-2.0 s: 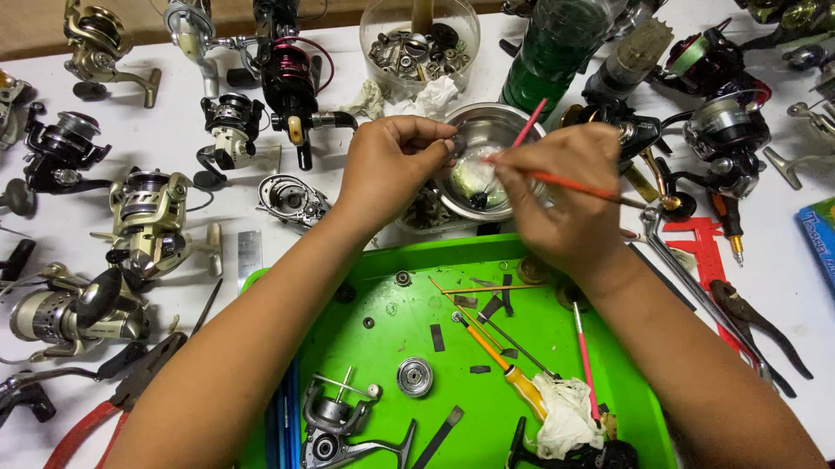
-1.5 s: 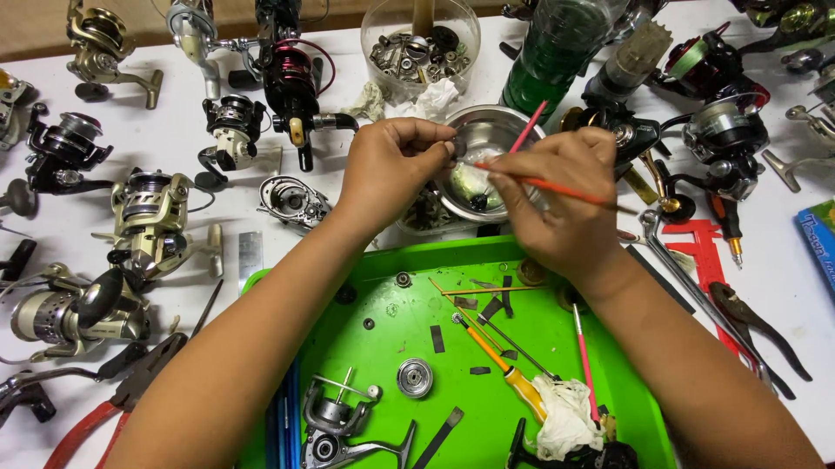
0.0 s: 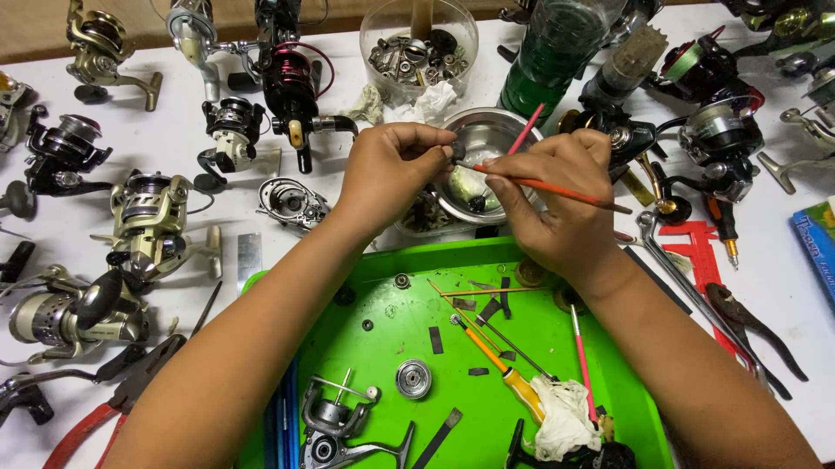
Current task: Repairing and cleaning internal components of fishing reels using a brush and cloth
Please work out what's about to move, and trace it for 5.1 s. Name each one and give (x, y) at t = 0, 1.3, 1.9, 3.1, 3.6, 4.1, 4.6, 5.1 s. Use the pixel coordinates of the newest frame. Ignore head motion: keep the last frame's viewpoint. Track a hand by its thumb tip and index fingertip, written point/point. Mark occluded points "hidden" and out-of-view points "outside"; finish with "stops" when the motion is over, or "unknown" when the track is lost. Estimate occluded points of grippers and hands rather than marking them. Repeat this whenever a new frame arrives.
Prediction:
orange-handled paintbrush: (545, 186) (543, 185) (550, 185) (565, 174) (549, 180) (534, 149) (530, 153) (571, 170)
right hand: (491, 172)/(489, 165) (490, 172)/(488, 165) (494, 165)/(493, 161) (505, 157)/(502, 147) (493, 166)/(491, 157) (498, 159)/(499, 159) (490, 171)/(490, 166) (510, 150)/(514, 143)

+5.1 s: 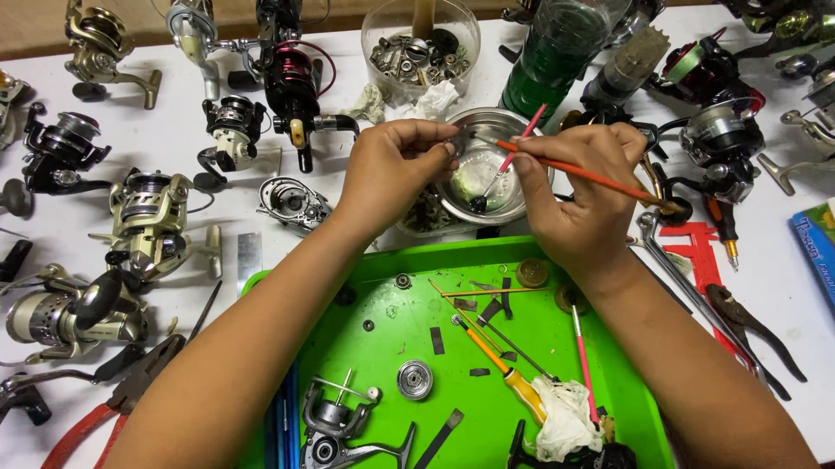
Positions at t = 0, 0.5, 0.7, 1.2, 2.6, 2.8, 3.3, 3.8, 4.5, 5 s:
orange-handled paintbrush: (574, 171) (560, 183) (558, 184) (563, 178) (566, 178) (561, 180) (549, 199) (544, 199) (544, 193) (554, 189)
right hand: (513, 151)/(517, 143) (500, 159)/(500, 153) (499, 160)/(498, 157) (504, 156)/(501, 149) (509, 154)/(511, 151) (508, 156)/(508, 154) (490, 168)/(488, 166) (492, 174)/(486, 168) (496, 171)/(494, 159) (502, 166)/(502, 154)

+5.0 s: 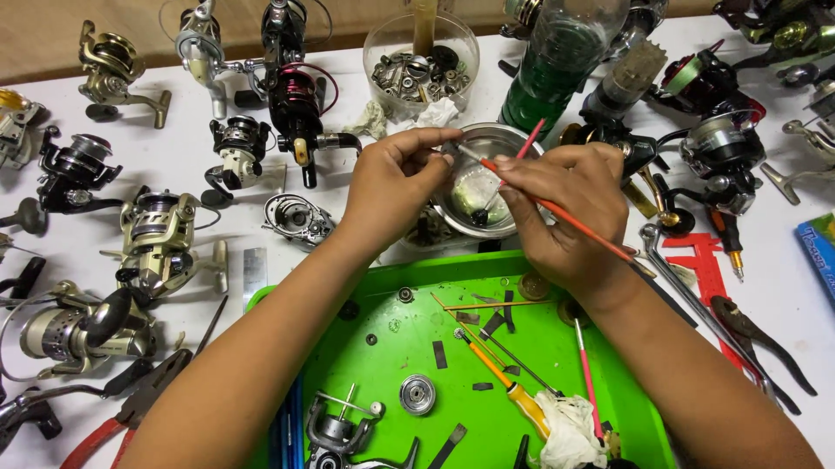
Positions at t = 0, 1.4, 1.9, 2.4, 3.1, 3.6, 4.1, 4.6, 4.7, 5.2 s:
orange-handled paintbrush: (551, 206) (561, 202) (574, 189) (579, 193) (538, 155) (551, 144) (502, 213) stops
small round metal washer: (451, 151) (454, 149) (455, 149) (456, 150) (457, 153) (463, 154) (465, 158) (464, 143) (467, 145) (476, 157)
left hand: (448, 162)/(458, 136) (448, 151)/(458, 137) (450, 154)/(453, 141) (451, 154)/(450, 142) (455, 157)/(459, 137) (462, 156)/(462, 150) (465, 164)/(470, 143) (460, 152)/(466, 132) (467, 158)/(469, 132) (471, 160)/(482, 144)
right hand: (499, 184)/(498, 172) (503, 179)/(504, 174) (520, 168)/(516, 161) (516, 174)/(511, 169) (501, 170)/(499, 161) (537, 149)/(561, 101) (535, 147)/(531, 137) (468, 149)/(471, 147) (474, 147)/(473, 149) (480, 160)/(479, 166)

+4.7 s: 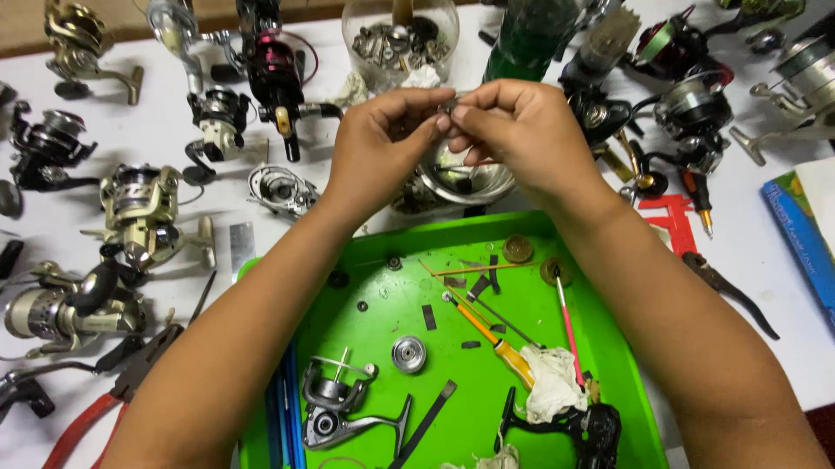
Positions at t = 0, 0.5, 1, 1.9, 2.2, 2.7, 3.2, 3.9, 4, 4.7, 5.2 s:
small round metal washer: (449, 109) (458, 121) (471, 155) (457, 118) (439, 99) hidden hidden hidden hidden hidden hidden
crumpled white cloth: (552, 383) (552, 383) (552, 383) (462, 197) (449, 132) (455, 141) (451, 135) (451, 141) (450, 140) (447, 147) (445, 148)
left hand: (449, 122)/(451, 96) (453, 123)/(464, 107) (457, 155)/(485, 137) (452, 120)/(452, 103) (435, 103)/(444, 80) (456, 112)/(464, 114) (451, 110)/(454, 115) (459, 115)/(459, 104) (462, 114)/(461, 100) (450, 120)/(449, 117) (449, 130)/(448, 118)
right hand: (456, 111)/(455, 114) (462, 124)/(462, 130) (553, 325)/(527, 308) (494, 177)/(482, 161) (460, 107)/(466, 68) (472, 120)/(471, 103) (462, 130)/(469, 109) (469, 122)/(474, 105) (470, 121)/(475, 105) (459, 129)/(461, 111) (462, 127)/(458, 112)

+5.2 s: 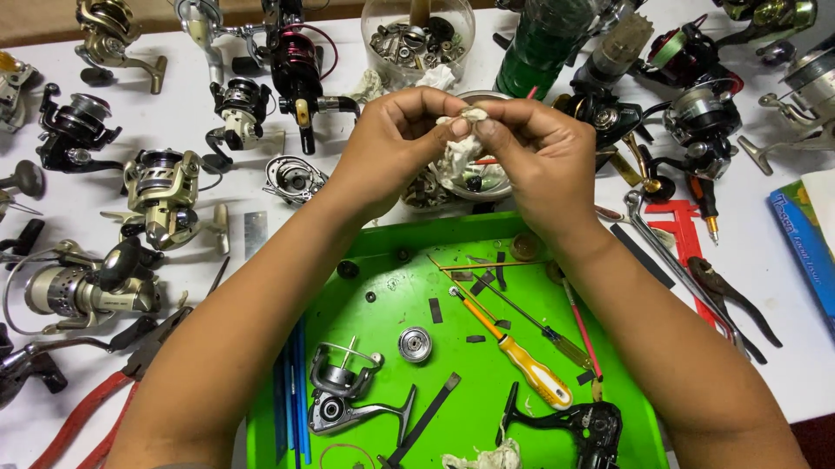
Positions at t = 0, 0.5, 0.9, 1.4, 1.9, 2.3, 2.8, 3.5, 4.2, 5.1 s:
crumpled white cloth: (461, 143) (465, 147) (471, 147) (478, 140) (476, 151) (475, 155) (473, 157) (478, 164) (477, 159) (597, 259)
left hand: (466, 125)/(465, 114) (474, 130)/(464, 116) (478, 128)/(474, 110) (459, 103)/(463, 106) (464, 112)/(465, 117) (466, 113)/(477, 101) (445, 94)/(455, 81) (466, 114)/(479, 107) (468, 109)/(478, 101) (447, 93)/(448, 92)
right hand: (478, 123)/(475, 109) (483, 121)/(476, 106) (477, 117)/(482, 95) (491, 115)/(498, 100) (481, 124)/(477, 104) (483, 119)/(482, 105) (485, 134)/(482, 114) (479, 129)/(473, 124) (480, 126)/(470, 120) (599, 217)/(592, 194)

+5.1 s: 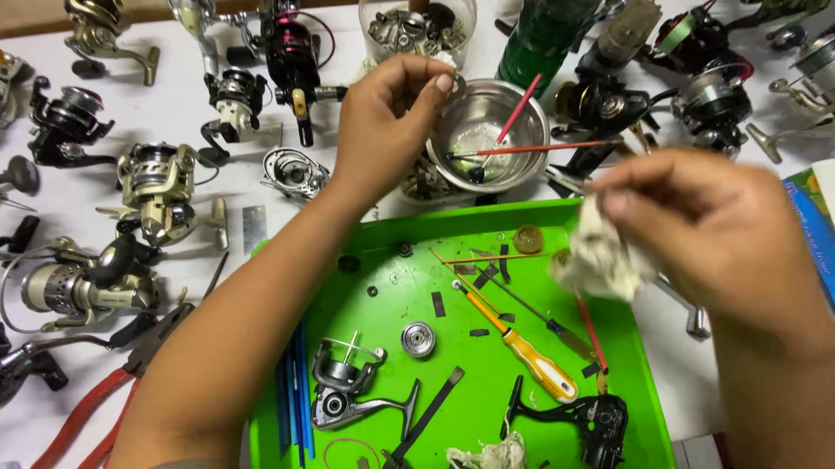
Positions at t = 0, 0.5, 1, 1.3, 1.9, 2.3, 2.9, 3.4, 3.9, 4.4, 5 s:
small round metal washer: (455, 86) (445, 83) (437, 75) (438, 73) (440, 77) (449, 83) (452, 77) (463, 86) (464, 97) stops
crumpled white cloth: (601, 251) (556, 377) stops
small dark sandpaper strip: (438, 305) (438, 305) (438, 307) (450, 282) (517, 278) (511, 144) (456, 71) (468, 86) (470, 99) (470, 100) (469, 110)
left hand: (447, 81)/(448, 80) (438, 81)/(435, 82) (430, 73)/(429, 74) (429, 71)/(429, 71) (433, 73)/(429, 80) (443, 81)/(434, 79) (447, 78)/(445, 93) (455, 86)/(458, 109) (459, 93)/(462, 111) stops
right hand: (605, 208)/(597, 185) (544, 318)/(517, 296) (446, 312)/(450, 296) (459, 291)/(437, 277) (528, 283)/(518, 270) (512, 156)/(511, 122) (464, 72)/(460, 65) (476, 91)/(469, 86) (476, 103)/(472, 100) (475, 106)/(469, 103) (470, 111)/(471, 102)

